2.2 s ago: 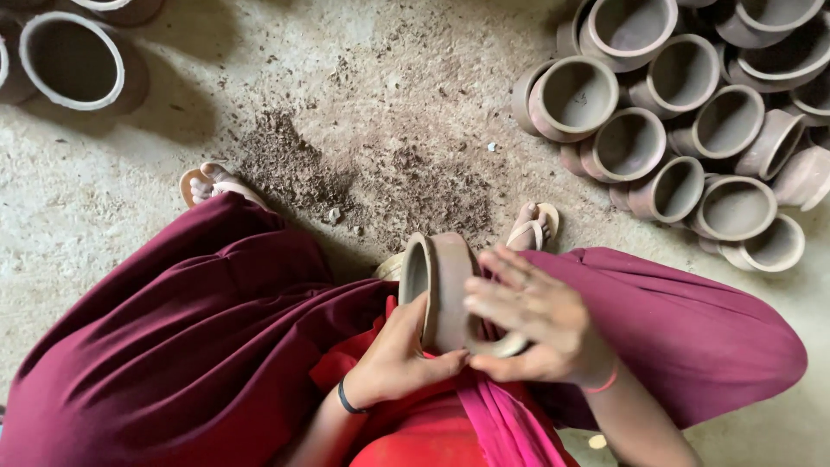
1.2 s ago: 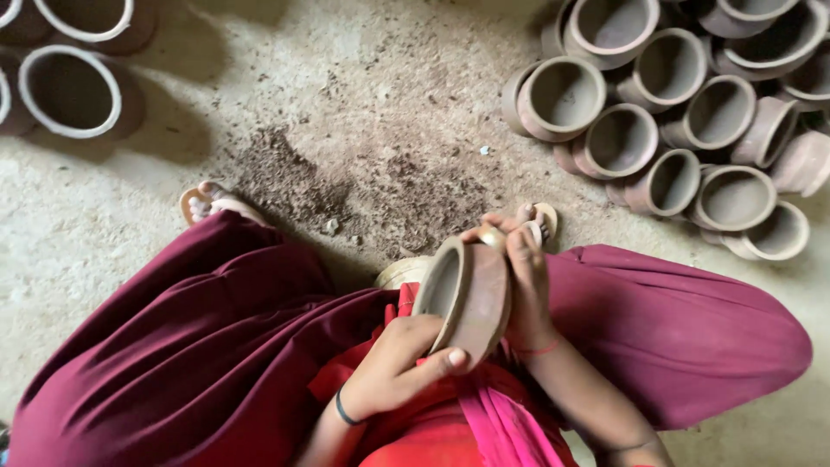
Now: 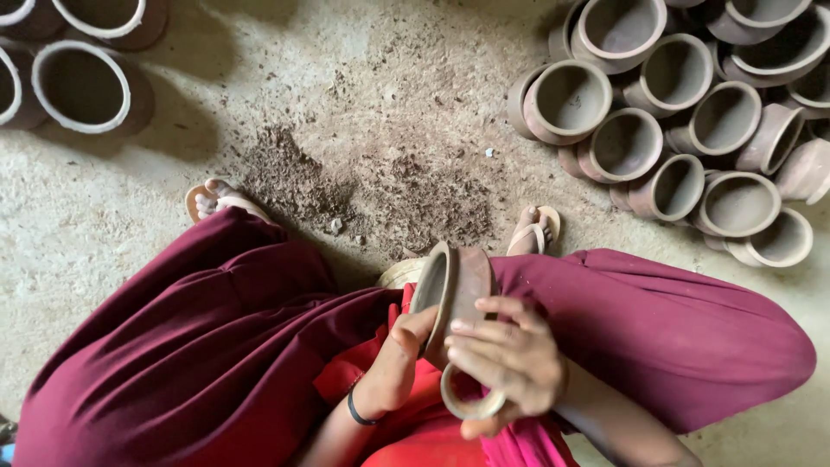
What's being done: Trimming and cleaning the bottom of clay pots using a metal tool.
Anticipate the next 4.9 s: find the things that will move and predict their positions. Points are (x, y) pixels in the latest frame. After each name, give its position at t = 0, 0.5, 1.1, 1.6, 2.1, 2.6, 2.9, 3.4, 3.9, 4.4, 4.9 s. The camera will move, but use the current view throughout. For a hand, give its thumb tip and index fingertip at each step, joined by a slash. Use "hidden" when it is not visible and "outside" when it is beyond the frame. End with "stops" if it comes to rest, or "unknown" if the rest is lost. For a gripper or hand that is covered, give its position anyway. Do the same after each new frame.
shallow gray-brown clay pot: (453, 300) (453, 300) (440, 303) (446, 308) (461, 315) (429, 287) (430, 285) (437, 295) (465, 309) (446, 294) (444, 300)
metal ring scraping tool: (473, 388) (491, 270) (499, 317) (513, 310) (468, 246) (452, 261) (445, 328) (453, 269) (463, 233) (461, 308) (460, 357)
left hand: (389, 333)/(473, 314) (458, 334)/(452, 349) (376, 309)/(463, 285) (384, 319)/(472, 298) (478, 378)/(454, 375) (411, 285)/(459, 291) (396, 263)/(425, 246) (412, 274)/(443, 260) (478, 367)/(466, 359) (418, 290)/(441, 274) (408, 274)/(434, 266)
right hand: (470, 414)/(467, 328) (501, 285)/(485, 239) (477, 346)/(486, 276) (482, 346)/(491, 280) (498, 230)/(457, 243) (438, 286)/(448, 230) (438, 328)/(454, 286) (444, 277)/(453, 230) (487, 237)/(463, 225) (448, 315)/(465, 265) (446, 362)/(470, 317)

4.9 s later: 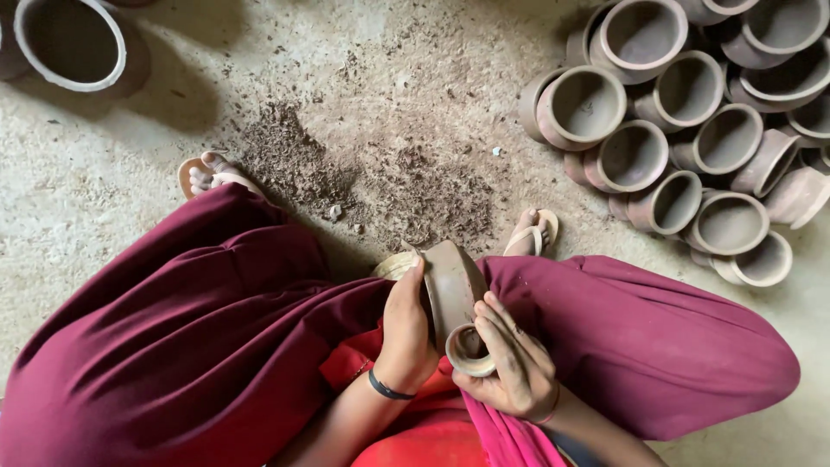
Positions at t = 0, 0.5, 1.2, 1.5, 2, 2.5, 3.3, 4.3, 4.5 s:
shallow gray-brown clay pot: (453, 293) (467, 308) (473, 314) (475, 319) (474, 319) (476, 307) (476, 314) (477, 322) (475, 321)
metal ring scraping tool: (473, 349) (463, 245) (486, 324) (477, 332) (471, 336) (478, 380) (472, 341) (495, 326) (481, 330)
left hand: (419, 264)/(444, 258) (465, 339)/(483, 336) (398, 306)/(485, 306) (444, 311)/(487, 302) (422, 296)/(484, 298) (413, 284)/(483, 294) (418, 296)/(486, 296) (444, 306)/(475, 331) (429, 308)/(469, 320)
right hand: (458, 353)/(488, 310) (474, 245)/(453, 236) (476, 374)/(475, 291) (470, 348)/(472, 288) (463, 355)/(465, 295) (472, 355)/(471, 322) (462, 355)/(469, 299) (498, 344)/(480, 289) (488, 343)/(473, 286)

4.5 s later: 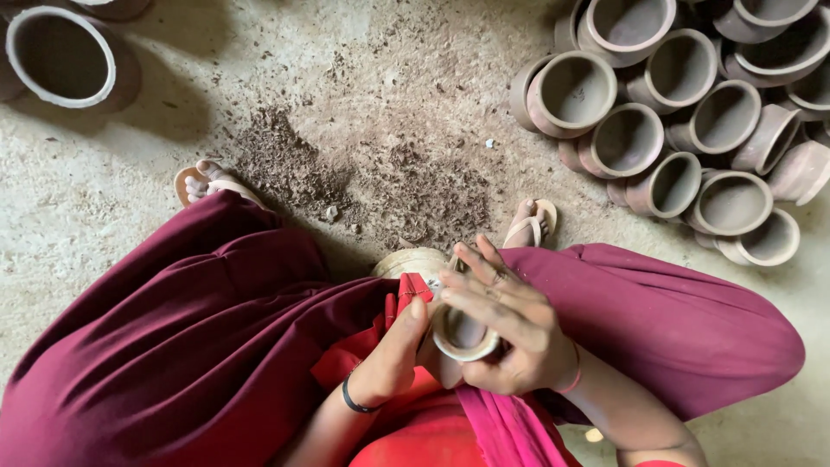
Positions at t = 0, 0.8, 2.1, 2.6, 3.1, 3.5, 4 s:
shallow gray-brown clay pot: (466, 319) (454, 310) (452, 295) (444, 283) (462, 304) (459, 294) (463, 270)
metal ring scraping tool: (466, 330) (510, 344) (484, 316) (496, 320) (456, 258) (433, 222) (473, 207)
left hand: (417, 309)/(460, 318) (400, 312)/(474, 305) (415, 340)/(465, 326) (492, 356)/(479, 316) (494, 364)/(480, 346) (482, 354)/(473, 339) (479, 340)/(442, 321)
right hand: (474, 342)/(454, 286) (493, 352)/(479, 301) (485, 334)/(470, 274) (488, 330)/(493, 267) (445, 243)/(425, 243) (444, 229)/(407, 228) (481, 213)/(459, 208)

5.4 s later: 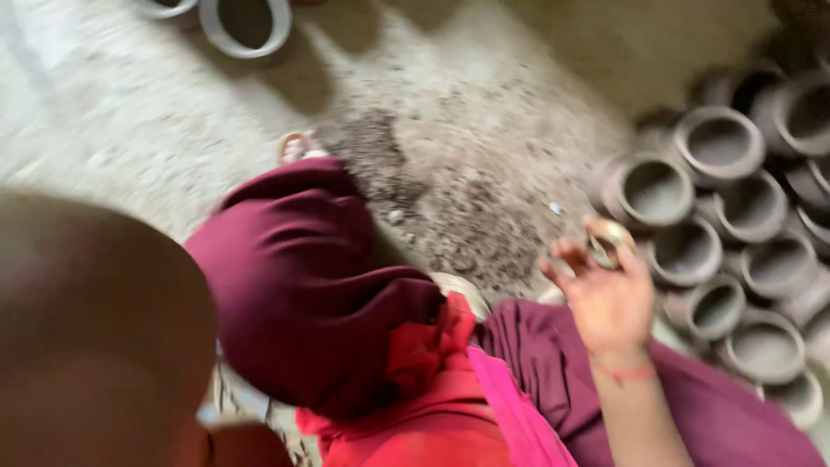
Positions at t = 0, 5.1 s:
left hand: outside/(66, 391) (518, 153)/(533, 164)
right hand: (621, 250)/(590, 230) outside

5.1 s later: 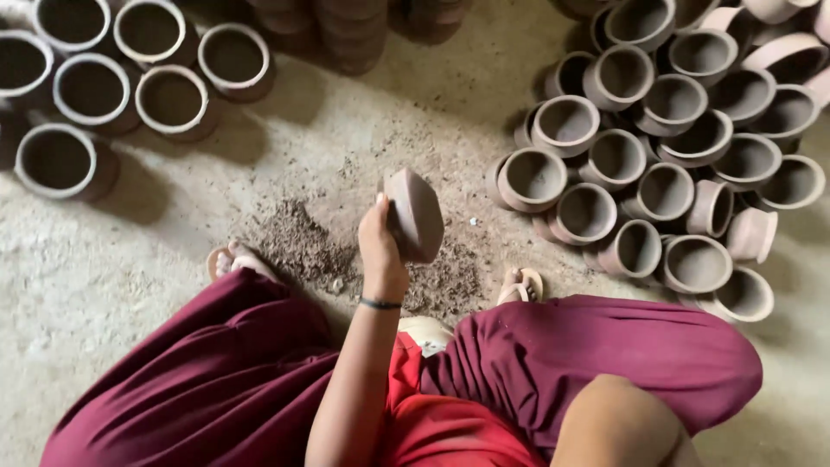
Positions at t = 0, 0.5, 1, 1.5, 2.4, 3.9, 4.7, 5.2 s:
metal ring scraping tool: hidden hidden (557, 315) (489, 312) (476, 297) (474, 314) (471, 303) (486, 318)
clay pot with pinkish patches: (412, 215) (426, 224) (523, 255) (469, 278) (489, 318) (483, 310) (474, 303) (470, 304)
left hand: (378, 196)/(396, 198) (388, 210)/(407, 197) (454, 232)/(492, 221) (428, 299)/(459, 283) (404, 334)/(429, 306) (443, 287)/(484, 297) (429, 281)/(468, 290) (409, 267)/(470, 279)
right hand: outside/(612, 439) outside/(829, 248) (550, 321)/(576, 268) (480, 317)/(496, 274) (464, 311)/(487, 260) (463, 324)/(466, 275) (467, 321)/(465, 270) (472, 338)/(485, 278)

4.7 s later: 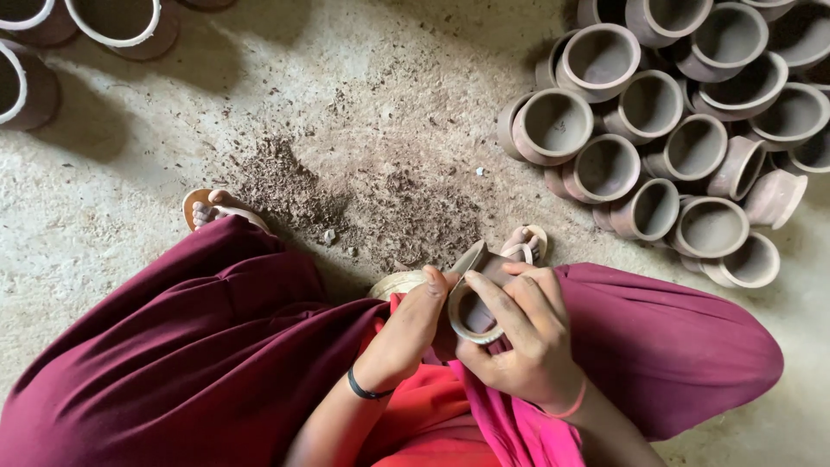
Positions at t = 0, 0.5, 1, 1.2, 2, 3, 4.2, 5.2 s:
metal ring scraping tool: (480, 311) (497, 332) (514, 335) (528, 335) (514, 326) (595, 284) (499, 316) (534, 330)
clay pot with pinkish patches: (477, 296) (474, 300) (472, 302) (476, 300) (478, 300) (505, 283) (489, 290) (478, 296)
left hand: (430, 272)/(470, 275) (408, 256)/(475, 268) (400, 245)/(470, 256) (405, 245)/(468, 252) (421, 259)/(464, 257) (492, 316)/(470, 326) (453, 301)/(493, 304) (436, 284)/(453, 311)
right hand: (472, 328)/(477, 275) (479, 354)/(499, 284) (498, 342)/(514, 298) (506, 340)/(531, 297) (493, 341)/(509, 293) (574, 299)/(596, 237) (474, 326)/(503, 274) (515, 337)/(529, 285)

